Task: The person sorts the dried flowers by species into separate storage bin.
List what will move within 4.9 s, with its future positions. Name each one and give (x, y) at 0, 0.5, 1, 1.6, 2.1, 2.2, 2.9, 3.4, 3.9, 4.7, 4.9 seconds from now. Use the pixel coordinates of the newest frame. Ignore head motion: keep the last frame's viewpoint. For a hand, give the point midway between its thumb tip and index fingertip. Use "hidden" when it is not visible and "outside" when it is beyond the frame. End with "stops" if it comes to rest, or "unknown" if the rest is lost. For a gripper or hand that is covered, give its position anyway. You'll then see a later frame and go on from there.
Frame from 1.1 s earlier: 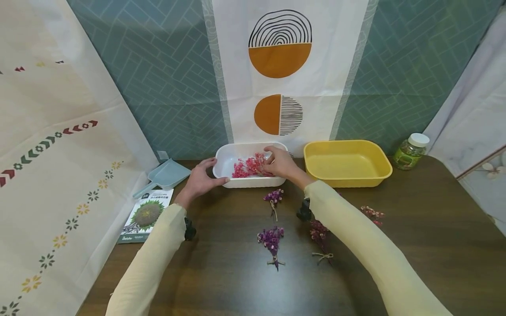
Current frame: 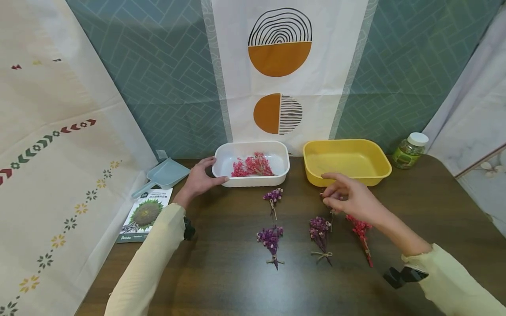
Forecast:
red-pink dried flower bunch: (361, 230) (361, 230) (361, 230) (364, 226) (362, 226) (362, 226) (362, 214) (353, 201) (335, 187) (295, 163) (283, 159)
right hand: (320, 190) (356, 216) (363, 227) (362, 232) (363, 233) (363, 233) (365, 222) (356, 208) (337, 194) (297, 168) (287, 163)

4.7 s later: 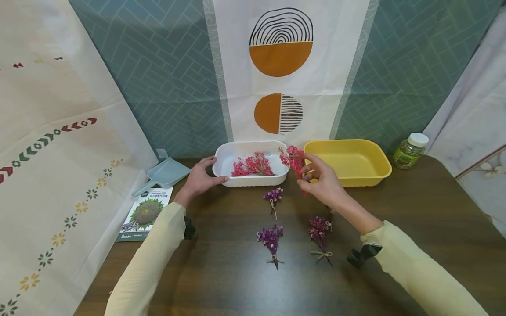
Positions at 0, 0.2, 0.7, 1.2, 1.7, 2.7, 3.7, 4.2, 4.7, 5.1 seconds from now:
red-pink dried flower bunch: (296, 162) (283, 159) (265, 155) (261, 155) (257, 160) stops
right hand: (297, 168) (287, 163) (269, 156) (263, 154) (259, 156) (310, 155) (376, 164) (386, 166) (379, 163) (377, 164)

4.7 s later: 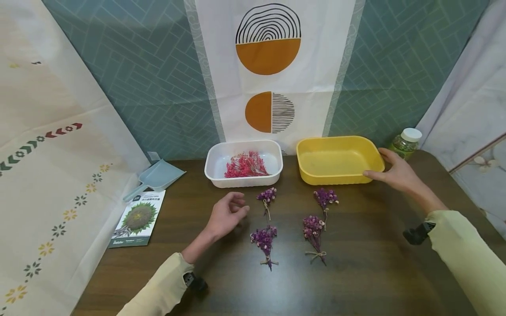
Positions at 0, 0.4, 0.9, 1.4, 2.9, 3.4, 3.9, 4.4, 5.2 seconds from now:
small purple dried flower bunch: (267, 198) (267, 198) (267, 198) (269, 198) (272, 199) (271, 200) (272, 200) (279, 192) (300, 179)
left hand: (243, 202) (255, 200) (263, 200) (266, 201) (266, 201) (268, 201) (270, 200) (279, 193) (300, 180)

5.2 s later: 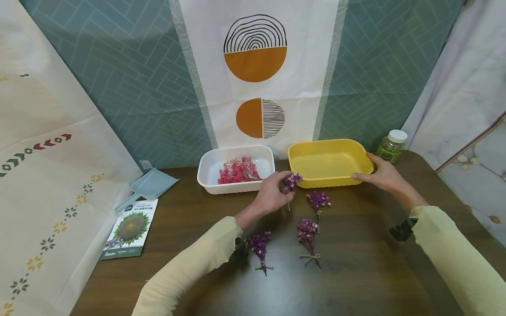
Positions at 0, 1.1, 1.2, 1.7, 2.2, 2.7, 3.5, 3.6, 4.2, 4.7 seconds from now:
small purple dried flower bunch: (292, 183) (312, 157) (312, 155) (314, 155) (321, 171) stops
left hand: (292, 184) (312, 156) (312, 154) (313, 155) (313, 156) (311, 184) (315, 198) (317, 198) (321, 202) (319, 204)

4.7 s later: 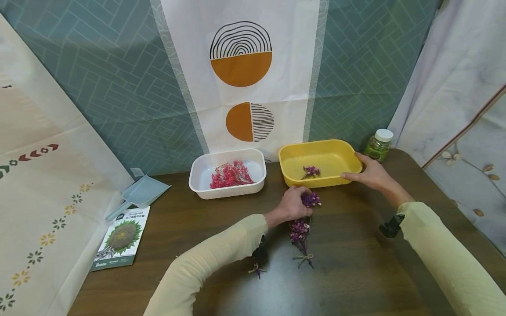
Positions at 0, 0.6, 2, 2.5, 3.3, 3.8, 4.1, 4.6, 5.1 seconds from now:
purple dried flower bunch: (311, 202) (312, 203) (317, 197) (314, 179) (305, 149) (304, 151) (305, 155) (304, 162) (302, 163)
left hand: (310, 205) (314, 206) (319, 199) (317, 182) (307, 150) (305, 153) (305, 158) (304, 159) (303, 161)

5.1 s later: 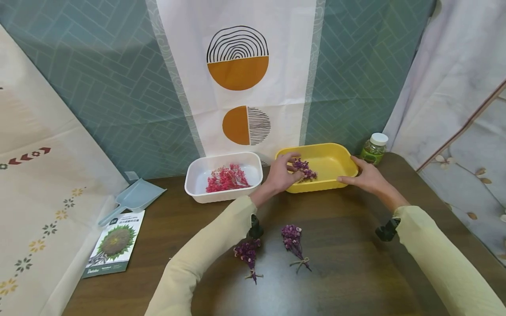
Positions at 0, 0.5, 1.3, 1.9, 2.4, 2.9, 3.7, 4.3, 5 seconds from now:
left hand: (300, 165) (291, 174) (265, 203) (247, 219) (247, 232) (249, 244) (249, 248) (248, 250) (250, 244)

